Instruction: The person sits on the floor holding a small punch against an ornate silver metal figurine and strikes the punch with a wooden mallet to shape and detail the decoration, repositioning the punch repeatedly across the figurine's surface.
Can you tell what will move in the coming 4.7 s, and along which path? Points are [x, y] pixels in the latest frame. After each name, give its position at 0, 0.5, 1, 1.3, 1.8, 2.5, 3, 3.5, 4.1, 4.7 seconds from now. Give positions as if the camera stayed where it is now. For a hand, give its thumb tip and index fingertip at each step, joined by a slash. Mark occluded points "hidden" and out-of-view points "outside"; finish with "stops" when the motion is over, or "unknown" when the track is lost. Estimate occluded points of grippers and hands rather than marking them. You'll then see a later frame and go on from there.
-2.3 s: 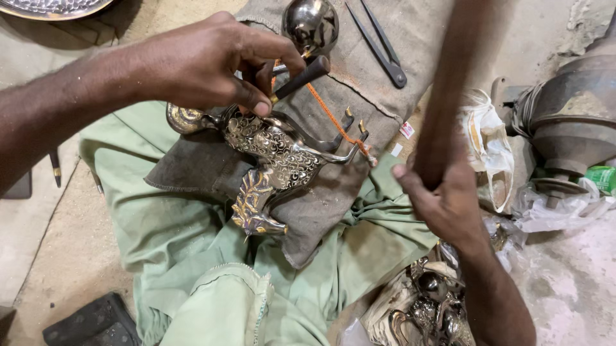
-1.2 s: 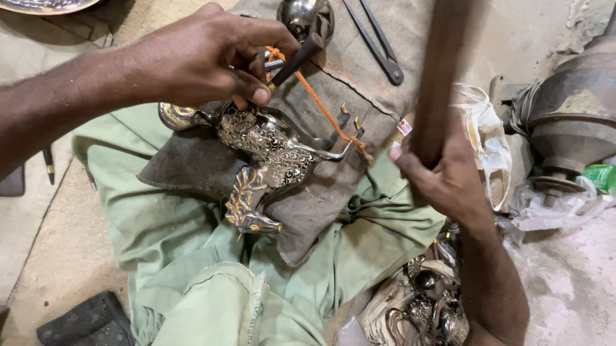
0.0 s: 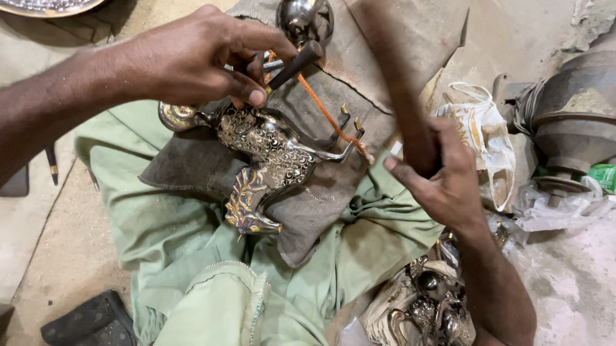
wooden mallet stick: [399, 86] [393, 72] [372, 70] [433, 56] [427, 68] [369, 63] [422, 57] [539, 31] outside [354, 42]
dark punch with brass collar: [291, 68] [281, 51] [280, 54] [273, 45] [275, 44] [274, 47] [275, 46] [177, 24] [197, 102] [190, 99]
left hand: [263, 105]/[298, 57] [257, 88]/[281, 39] [255, 94]/[278, 42] [258, 84]/[282, 33] [260, 78]/[280, 23] [256, 79]/[277, 31] [259, 80]/[282, 32] [199, 73]/[187, 14] [200, 114]/[192, 80] [204, 119]/[195, 83]
right hand: [388, 159]/[414, 127] [402, 144]/[419, 102] [410, 137]/[417, 92] [409, 111]/[432, 62] [408, 126]/[414, 78] [403, 127]/[414, 75] [416, 121]/[420, 78] [394, 92]/[425, 57] [401, 23]/outside [433, 34]/outside

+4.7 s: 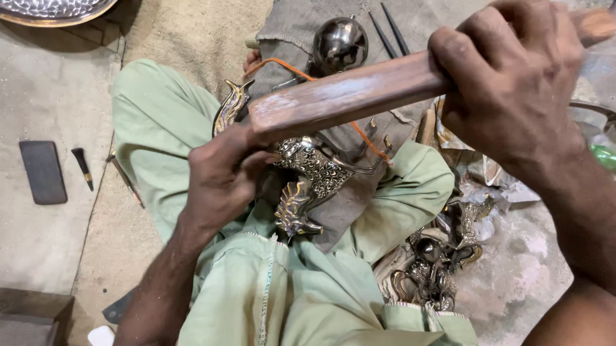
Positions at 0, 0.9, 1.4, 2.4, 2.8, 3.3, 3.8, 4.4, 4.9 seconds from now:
wooden mallet stick: [395, 82] [327, 30] [353, 67] [340, 79] [368, 73] [370, 90] [306, 31] [281, 60] [311, 66]
dark punch with brass collar: [256, 136] [246, 131] [247, 132] [267, 128] [270, 124] [267, 125] [264, 118] [255, 121] [255, 121]
left hand: [267, 150]/[265, 127] [261, 144]/[244, 124] [258, 148]/[245, 123] [269, 141]/[260, 122] [262, 144]/[257, 104] [264, 141]/[259, 97] [261, 140]/[259, 98] [256, 140]/[246, 97] [261, 141]/[250, 97]
right hand: [463, 79]/[455, 51] [453, 47]/[442, 26] [448, 64]/[429, 20] [421, 105]/[414, 45] [441, 89]/[423, 33] [444, 108]/[431, 64] [391, 80]/[380, 27] [385, 74]/[366, 28] [423, 88]/[397, 61]

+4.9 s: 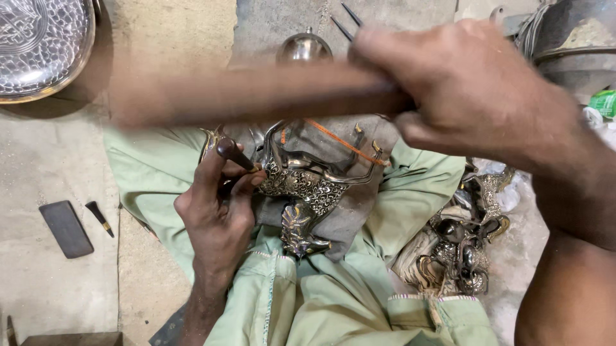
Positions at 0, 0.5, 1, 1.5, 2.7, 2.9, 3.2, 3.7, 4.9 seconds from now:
wooden mallet stick: [284, 93] [336, 106] [324, 109] [406, 35] [355, 52] [371, 30] [359, 77] [358, 57] [378, 14]
dark punch with brass collar: [240, 159] [247, 164] [248, 155] [249, 145] [255, 134] [255, 133] [255, 132] [256, 132] [255, 126]
left hand: [252, 174]/[228, 138] [251, 175]/[231, 139] [254, 170]/[235, 152] [258, 170]/[241, 128] [263, 160]/[246, 111] [263, 159]/[246, 113] [261, 158]/[245, 111] stops
right hand: [406, 92]/[373, 71] [416, 101]/[398, 76] [423, 115]/[398, 74] [427, 86]/[403, 25] [420, 77]/[411, 46] [430, 86]/[414, 51] [432, 87]/[414, 52] [427, 90]/[417, 50] [419, 91]/[416, 49]

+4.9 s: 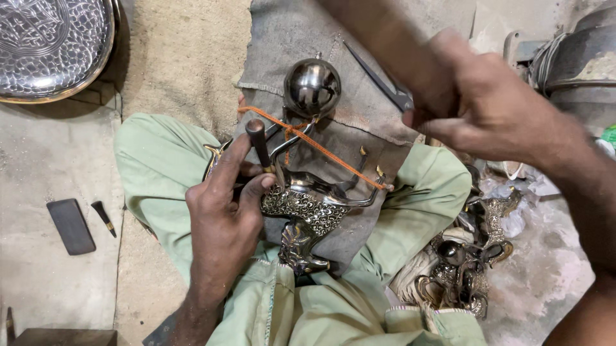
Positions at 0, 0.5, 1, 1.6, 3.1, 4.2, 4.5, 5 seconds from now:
wooden mallet stick: [390, 46] [364, 85] [357, 83] [356, 72] [416, 131] [411, 206] [397, 205] [393, 209]
dark punch with brass collar: [261, 149] [256, 143] [255, 141] [255, 139] [208, 193] [55, 313] [92, 286] [69, 266]
left hand: [263, 177]/[251, 133] [266, 172]/[246, 131] [269, 170]/[245, 128] [267, 171]/[245, 128] [239, 201]/[206, 157] [83, 277]/[14, 267] [117, 258]/[109, 245] [102, 239]/[100, 238]
right hand: [426, 123]/[425, 83] [433, 100]/[413, 63] [420, 95]/[411, 59] [436, 100]/[419, 67] [430, 188]/[454, 146] [392, 216]/[398, 211] [379, 218]/[387, 210] [374, 218]/[382, 210]

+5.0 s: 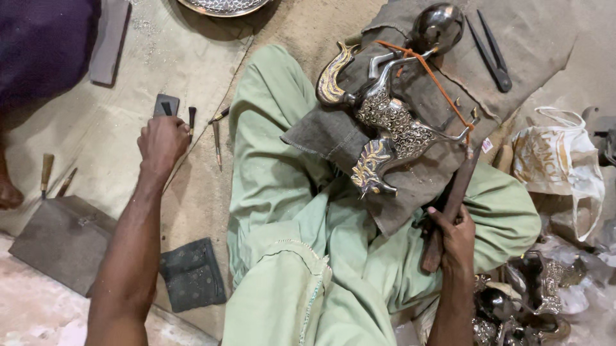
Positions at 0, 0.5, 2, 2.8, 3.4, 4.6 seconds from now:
wooden mallet stick: [452, 207] [450, 207] [457, 205] [592, 184] [432, 123] [371, 90]
dark punch with brass collar: [168, 113] [195, 122] [224, 147] stops
dark punch with brass collar: [192, 121] [192, 121] [226, 99] [330, 84] hidden hidden
left hand: [189, 123]/[186, 125] [212, 146]/[203, 143] [242, 103]/[238, 102] [358, 113]/[351, 80] [364, 125]/[359, 110] [372, 120]/[369, 106]
right hand: [429, 210]/[439, 206] [429, 213]/[440, 207] [434, 216]/[447, 205] [471, 211]/[506, 202] [515, 168]/[526, 134] [490, 114]/[496, 79]

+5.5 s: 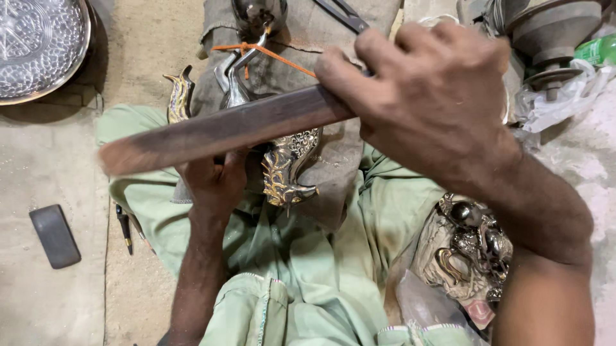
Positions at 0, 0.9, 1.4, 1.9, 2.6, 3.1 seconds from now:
wooden mallet stick: [245, 125] [255, 135] [244, 157] [223, 190] [232, 212] [224, 213]
left hand: [244, 137]/[231, 131] [235, 145]/[230, 132] [233, 155]/[230, 139] [234, 150]/[226, 132] [236, 152]/[226, 129] [252, 155]/[230, 134]
right hand: [350, 88]/[339, 60] [355, 95]/[352, 77] [337, 110]/[337, 86] [337, 114]/[334, 95] [356, 122]/[360, 101] [354, 134]/[346, 111]

